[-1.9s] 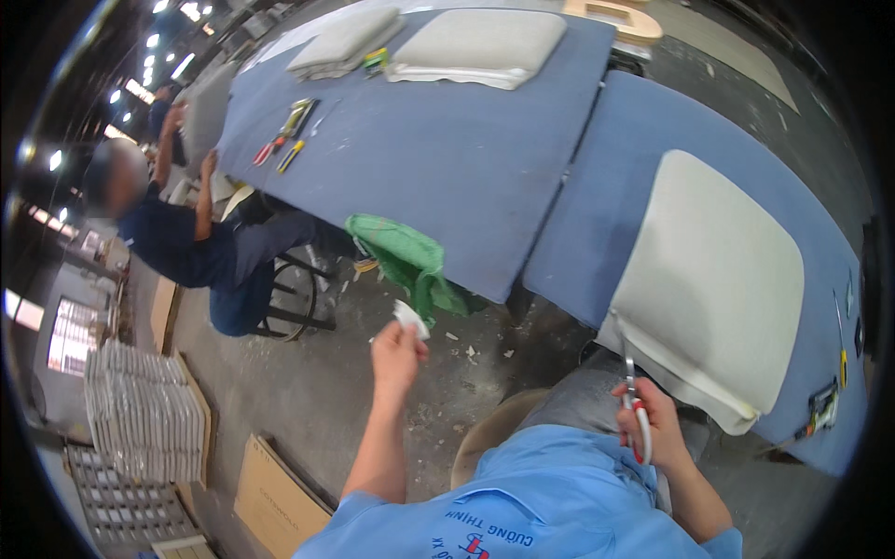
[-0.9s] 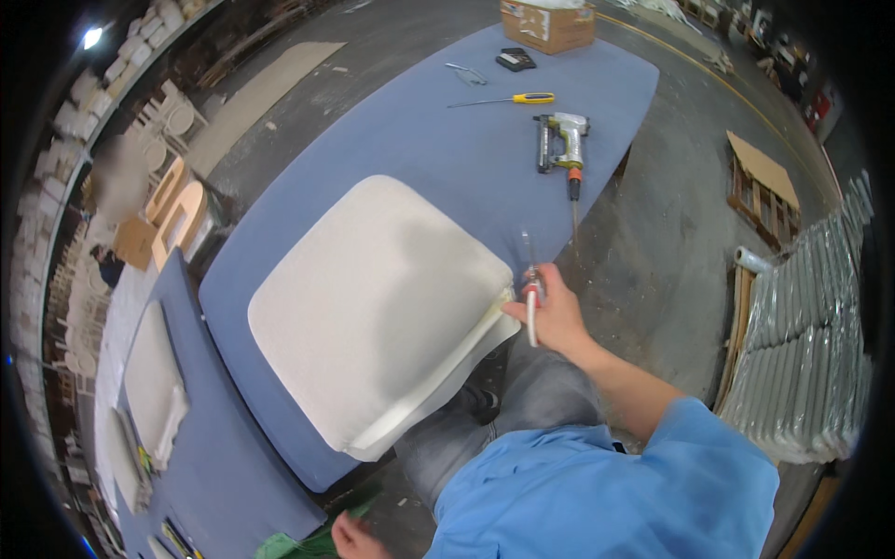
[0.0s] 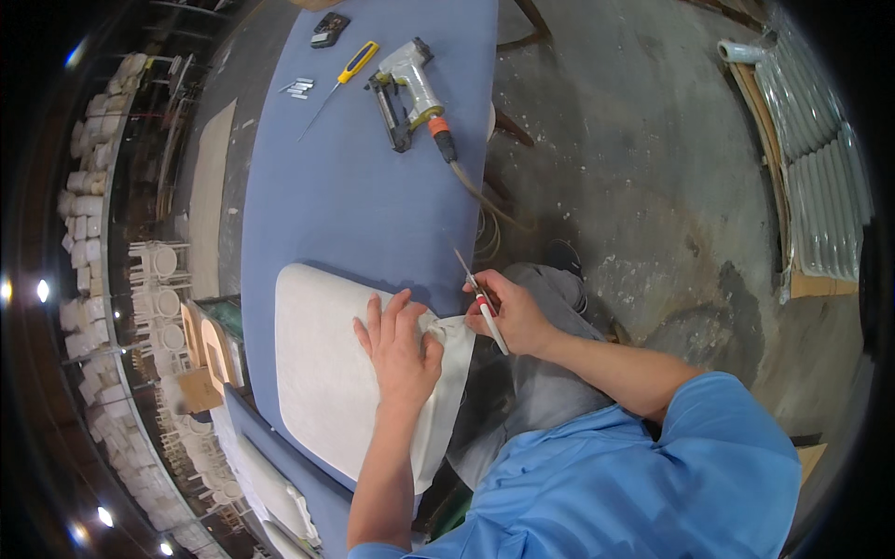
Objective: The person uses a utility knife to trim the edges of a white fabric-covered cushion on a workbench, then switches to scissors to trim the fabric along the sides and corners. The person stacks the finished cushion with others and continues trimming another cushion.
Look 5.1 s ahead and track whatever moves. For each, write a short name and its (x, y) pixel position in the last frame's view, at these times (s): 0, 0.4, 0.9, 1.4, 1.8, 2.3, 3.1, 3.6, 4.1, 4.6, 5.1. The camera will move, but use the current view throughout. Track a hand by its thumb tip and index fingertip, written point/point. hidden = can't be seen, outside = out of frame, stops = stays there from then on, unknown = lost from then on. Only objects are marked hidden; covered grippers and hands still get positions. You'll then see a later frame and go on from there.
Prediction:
white fabric-covered cushion: (357, 380) (363, 401) (345, 398) (283, 485) (298, 490) (277, 483) (276, 466) stops
red and white handled scissors: (480, 296) (477, 306) (415, 298) (210, 480) (221, 471) (229, 454) (293, 528) (300, 529) (296, 526) (297, 524) (296, 512)
left hand: (426, 336)/(424, 306) (419, 334)/(424, 319) (338, 314)/(334, 325) (202, 556)/(209, 533) outside/(232, 546) (237, 545)/(227, 538) (224, 529)/(214, 521) (230, 536)/(223, 531) (231, 538)/(224, 534) (232, 539)/(225, 531) (230, 533)/(225, 525)
right hand: (468, 320)/(467, 292) (465, 329)/(462, 301) (404, 337)/(398, 302) (230, 510)/(199, 484) (237, 505)/(211, 477) (243, 494)/(213, 459) (301, 554)/(305, 538) (309, 556)/(311, 537) outside/(315, 530) (310, 554)/(303, 522) (309, 544)/(302, 517)

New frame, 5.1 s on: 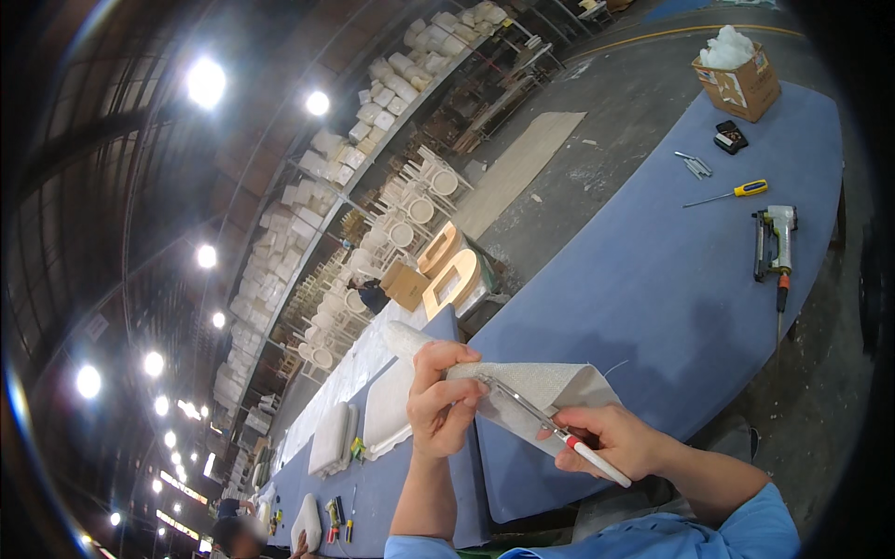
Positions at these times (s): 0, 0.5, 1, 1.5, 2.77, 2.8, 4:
right hand: (550, 462)/(546, 441) (540, 464)/(549, 424) (565, 459)/(552, 440) (555, 462)/(546, 443) (540, 460)/(545, 448) (539, 461)/(545, 447) (541, 460)/(552, 424)

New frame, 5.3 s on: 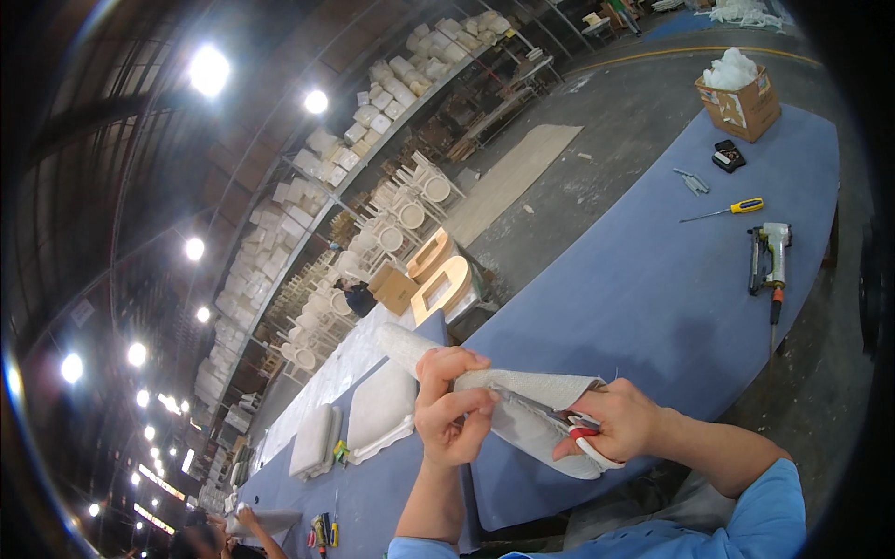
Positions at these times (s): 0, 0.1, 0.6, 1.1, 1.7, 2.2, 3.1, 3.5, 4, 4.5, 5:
red and white handled scissors: (566, 425) (563, 426) (567, 420) (576, 418) (545, 442) (555, 449) (560, 437) (567, 430) (573, 423) stops
left hand: (488, 406)/(489, 395) (488, 406)/(489, 395) (496, 397)/(498, 386) (496, 394)/(493, 375) (497, 390)/(496, 376) (501, 386)/(498, 372) (501, 383)/(498, 369) (495, 385)/(494, 374) (497, 387)/(495, 378) (497, 390)/(483, 375) (499, 392)/(463, 383)
right hand: (556, 459)/(549, 404) (550, 463)/(549, 413) (553, 454)/(551, 399) (578, 428)/(558, 441) (522, 478)/(535, 439) (539, 482)/(541, 457) (545, 459)/(543, 450) (547, 460)/(550, 437) (557, 459)/(563, 415) (562, 454)/(559, 446) (566, 455)/(570, 447)

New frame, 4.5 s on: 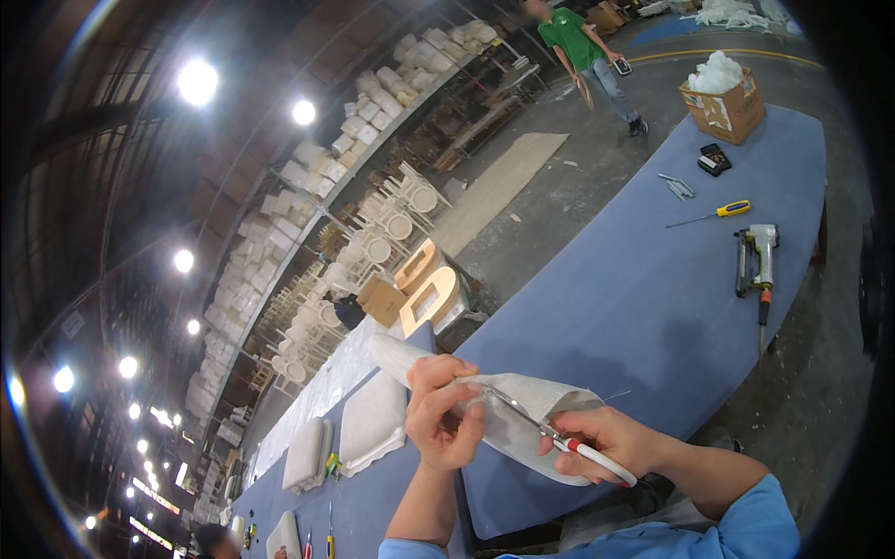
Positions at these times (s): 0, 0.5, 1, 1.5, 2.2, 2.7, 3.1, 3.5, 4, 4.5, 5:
left hand: (483, 403)/(468, 389) (485, 405)/(449, 397) (484, 401)/(455, 396) (489, 399)/(472, 383) (488, 400)/(476, 388) stops
right hand: (549, 464)/(547, 456) (552, 465)/(558, 457) (544, 471)/(543, 440) (547, 473)/(548, 428) (549, 467)/(552, 425) (551, 469)/(557, 431) (550, 467)/(553, 431) (555, 469)/(561, 445) (549, 472)/(561, 444) (554, 470)/(560, 444) (557, 464)/(557, 451)

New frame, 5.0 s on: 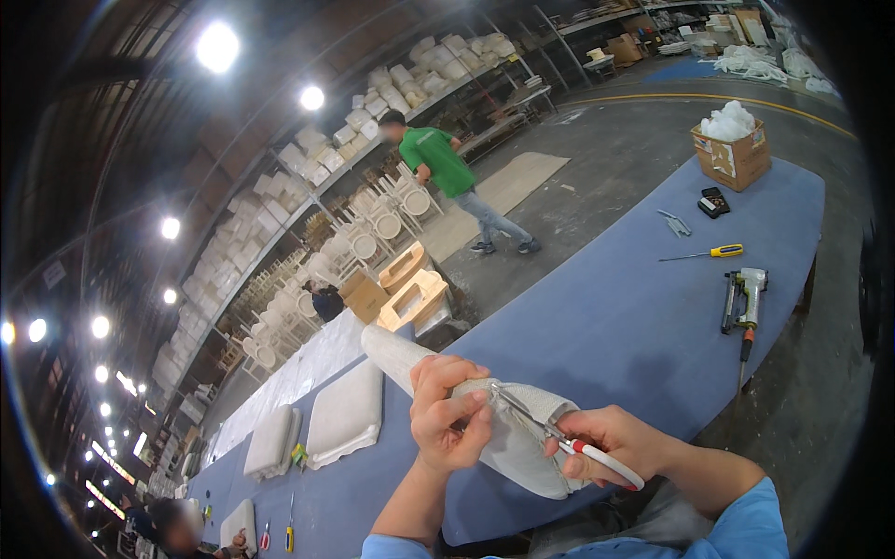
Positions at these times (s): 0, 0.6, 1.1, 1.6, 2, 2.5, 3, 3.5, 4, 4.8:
red and white handled scissors: (562, 439) (566, 435) (568, 433) (573, 448) (565, 393) (576, 318) (606, 329) (558, 465) (552, 461) (545, 444)
left hand: (490, 405)/(480, 394) (489, 403)/(481, 393) (489, 404)/(483, 390) (480, 410)/(483, 399) (497, 388)/(495, 375) (484, 401)/(483, 388) (486, 403)/(471, 399) (498, 393)/(492, 389) stops
right hand: (557, 468)/(551, 457) (553, 471)/(556, 440) (561, 465)/(557, 450) (574, 475)/(565, 456) (535, 414)/(556, 347) (528, 355)/(550, 306) (560, 385)/(566, 321) (552, 494)/(539, 480) (545, 492)/(544, 466) (532, 474)/(542, 436)

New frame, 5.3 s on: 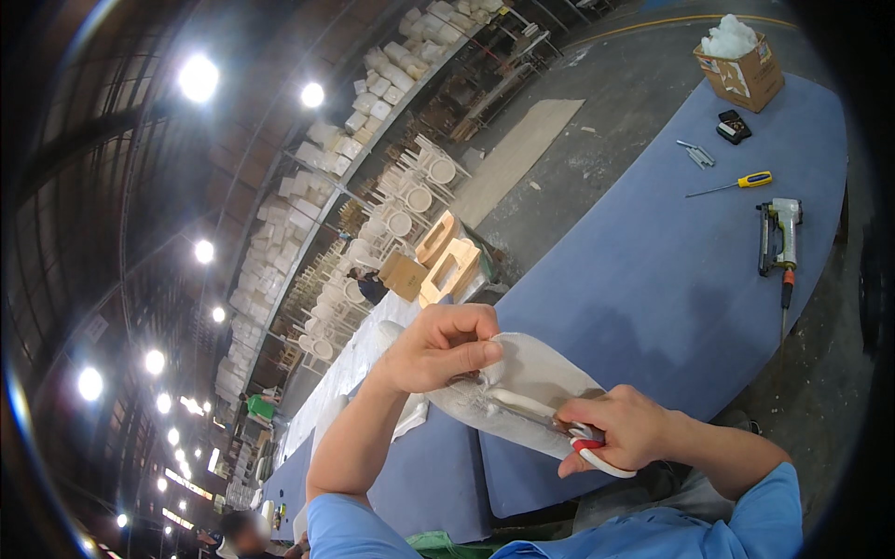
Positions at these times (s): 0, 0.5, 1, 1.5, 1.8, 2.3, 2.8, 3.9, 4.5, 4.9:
white fabric-covered cushion: (492, 393) (494, 390) (497, 389) (499, 389) (503, 386) (523, 386) (505, 418) (582, 418) (551, 412) (543, 418)
red and white handled scissors: (571, 430) (575, 434) (572, 428) (568, 422) (592, 429) (580, 302) (592, 355) (717, 404) (638, 461) hidden
left hand: (498, 349)/(486, 361) (502, 346)/(496, 349) (499, 338)/(499, 344) (502, 337)/(495, 346) (500, 335)/(499, 345) (468, 336)/(486, 338) (500, 346)/(484, 353) (511, 449)/(491, 459) (518, 432)/(529, 439) (593, 490)/(619, 489)
right hand: (561, 473)/(565, 429) (563, 476)/(566, 435) (558, 468)/(564, 430) (557, 459)/(566, 415) (574, 456)/(582, 414) (533, 342)/(549, 296) (552, 394)/(562, 352) (698, 404)/(706, 378) (617, 475)/(628, 454) (715, 411)/(719, 391)

